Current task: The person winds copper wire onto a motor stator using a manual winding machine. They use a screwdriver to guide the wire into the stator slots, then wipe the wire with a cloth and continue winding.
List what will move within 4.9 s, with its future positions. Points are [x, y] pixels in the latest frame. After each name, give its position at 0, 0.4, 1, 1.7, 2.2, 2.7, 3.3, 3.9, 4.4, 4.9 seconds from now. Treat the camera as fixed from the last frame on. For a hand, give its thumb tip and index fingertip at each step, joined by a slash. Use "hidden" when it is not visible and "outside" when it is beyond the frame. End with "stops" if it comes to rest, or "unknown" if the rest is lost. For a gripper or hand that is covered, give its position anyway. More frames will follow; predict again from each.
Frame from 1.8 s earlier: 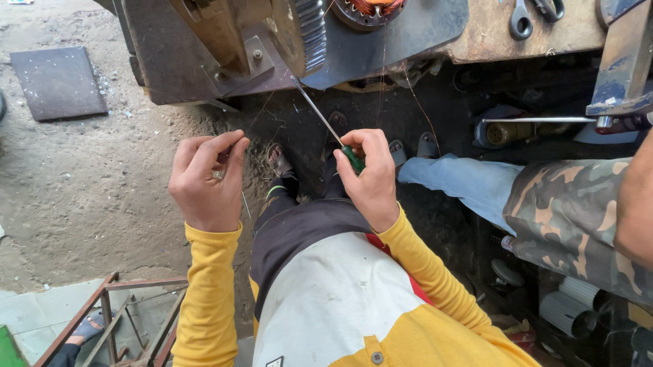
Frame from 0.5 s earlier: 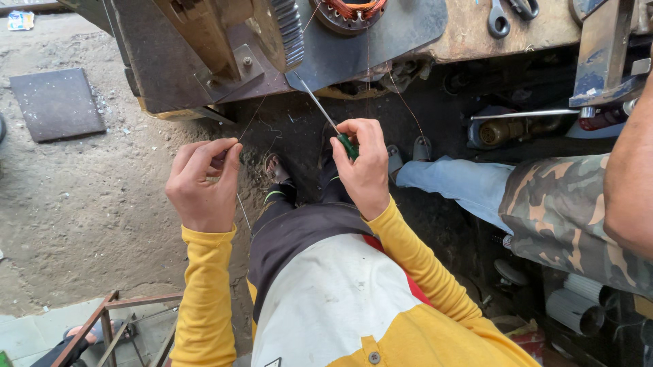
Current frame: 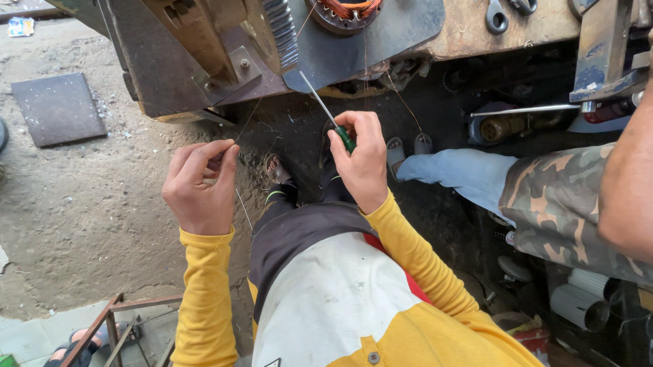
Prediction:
green-handled screwdriver: [333, 120] [323, 134] [311, 143] [550, 62] outside outside outside outside stops
white plastic bottle: hidden hidden hidden outside outside outside outside outside [136, 3] [104, 90]
small white bottle cap: hidden hidden hidden outside outside outside outside outside outside [401, 158]
left hand: [234, 148]/[226, 142] [233, 148]/[225, 142] [232, 149]/[224, 143] [478, 29]/[483, 26] outside outside outside [330, 85]/[324, 80] [200, 31]/[187, 33] [168, 106]/[61, 86]
right hand: [331, 132]/[340, 121] [327, 148]/[334, 134] [320, 159]/[323, 145] [561, 83]/[565, 72] outside outside outside outside outside [405, 184]/[414, 145]

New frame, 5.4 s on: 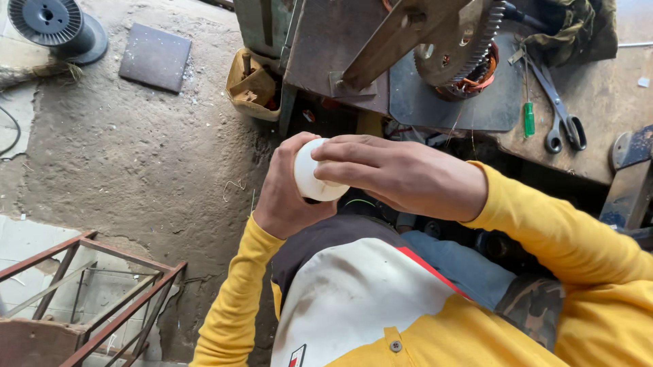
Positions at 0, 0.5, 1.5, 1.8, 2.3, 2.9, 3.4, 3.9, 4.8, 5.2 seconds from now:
copper-wound motor stator: [473, 75] [473, 75] [473, 75] [473, 75] [473, 75] [473, 75] [478, 70] [577, 112] outside outside
copper-wound motor stator: outside outside outside outside outside outside outside outside [493, 11] [512, 81]
white plastic bottle: [319, 171] [352, 173] [406, 175] [396, 159] [320, 102] [329, 40] [335, 4] stops
small white bottle cap: [431, 174] [373, 165] [435, 169] [417, 152] [326, 85] [344, 17] outside stops
left hand: [337, 198]/[311, 136] [357, 208]/[352, 136] [408, 213]/[415, 132] [398, 194]/[390, 116] [355, 126]/[310, 62] [349, 14]/outside [382, 118]/[375, 111] outside/[381, 11] [480, 27]/[444, 29] [493, 100]/[459, 91]
right hand: [360, 192]/[319, 170] [378, 186]/[404, 153] [457, 243]/[472, 120] [448, 213]/[512, 84] [396, 247]/[424, 138] [559, 71]/[557, 62] [506, 66]/[502, 53] [602, 114]/[599, 103] outside outside

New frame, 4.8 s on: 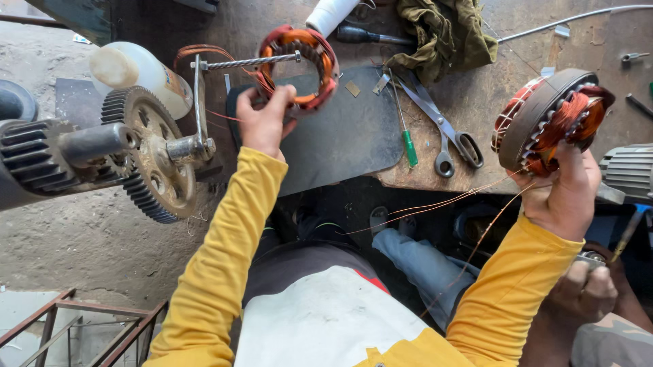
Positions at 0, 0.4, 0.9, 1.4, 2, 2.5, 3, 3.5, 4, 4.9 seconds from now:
copper-wound motor stator: [551, 122] [423, 12] outside [285, 11] [266, 32] [266, 38] stops
copper-wound motor stator: [296, 69] [334, 145] [322, 158] [322, 158] [322, 158] [332, 156] [331, 138] [341, 127] stops
olive green cloth: [445, 36] [445, 36] [445, 36] [445, 36] [445, 36] [445, 36] [445, 36] [448, 34] [504, 70] outside
left hand: [289, 89]/[266, 88] [330, 160]/[303, 148] [307, 206]/[283, 179] [289, 211]/[278, 191] [278, 163]/[282, 142] [251, 131]/[256, 123] [282, 234]/[291, 221] [277, 216]/[278, 204] [299, 237]/[300, 227] [316, 219]/[338, 225]
right hand: [566, 143]/[554, 119] [451, 7]/outside outside/[313, 1] [298, 18]/[304, 19] [269, 38]/[286, 36] [346, 152]/[364, 127] [344, 127]/[331, 97] [476, 34]/[500, 14] unknown

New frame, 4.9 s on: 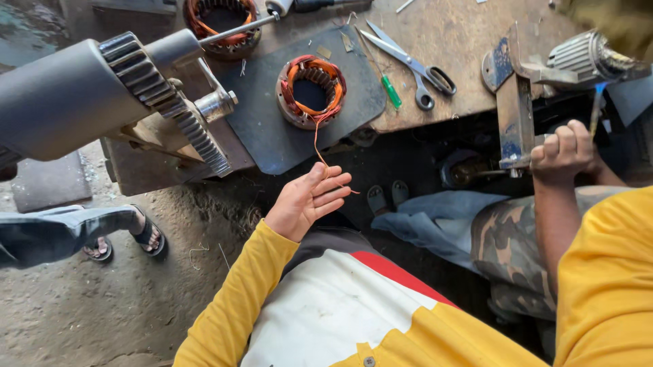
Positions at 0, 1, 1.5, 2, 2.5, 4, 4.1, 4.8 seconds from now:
olive green cloth: [612, 20] [331, 174] [329, 157] [337, 168] [327, 167] [319, 150] [314, 152] [319, 181]
left hand: [315, 166]/[337, 170] [316, 182]/[313, 181] [316, 185]/[314, 183] [318, 181]/[309, 177] [306, 183]/[306, 185] [323, 184]/[321, 179] [319, 187]/[320, 184] [296, 184]/[297, 179]
right hand: [584, 115]/[588, 114] [324, 173]/[311, 170] [319, 155]/[321, 157] [333, 165]/[324, 162] [323, 160]/[310, 155] [323, 141]/[314, 142] [326, 143]/[313, 142] [321, 176]/[311, 175]

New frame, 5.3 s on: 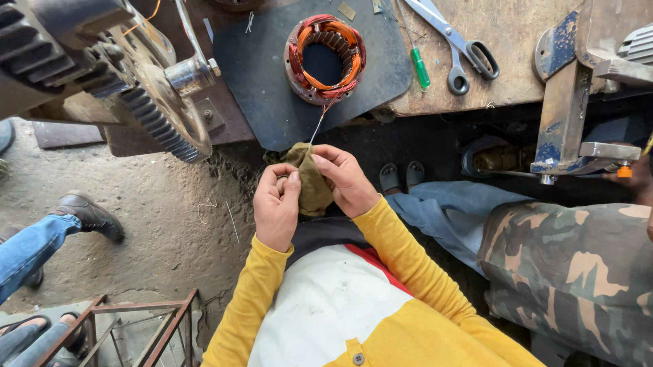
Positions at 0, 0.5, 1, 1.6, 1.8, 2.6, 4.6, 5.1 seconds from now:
olive green cloth: [308, 177] [309, 148] [317, 150] [320, 155] [326, 176] [302, 162] hidden [426, 5]
left hand: [297, 175]/[298, 174] [308, 179]/[305, 181] [317, 181]/[314, 178] [320, 193]/[317, 189] [317, 194]/[316, 188] [311, 201]/[315, 204] [325, 91]/[320, 73] [349, 108]/[346, 104]
right hand: [319, 153]/[307, 147] [330, 119]/[316, 123] [329, 114]/[328, 116] [326, 130]/[323, 129] [328, 149]/[324, 149] [329, 145]/[317, 144] unknown

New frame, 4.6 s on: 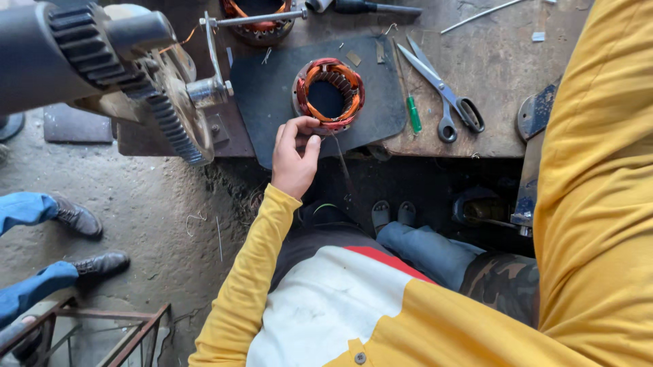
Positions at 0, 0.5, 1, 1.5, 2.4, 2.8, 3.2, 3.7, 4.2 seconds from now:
left hand: [317, 138]/[315, 122] [336, 156]/[334, 152] [308, 205]/[311, 196] [329, 141]/[321, 146] [342, 157]/[349, 151] [332, 222]/[340, 215] [309, 139]/[319, 140] [268, 222]/[280, 210] [272, 174]/[273, 164]

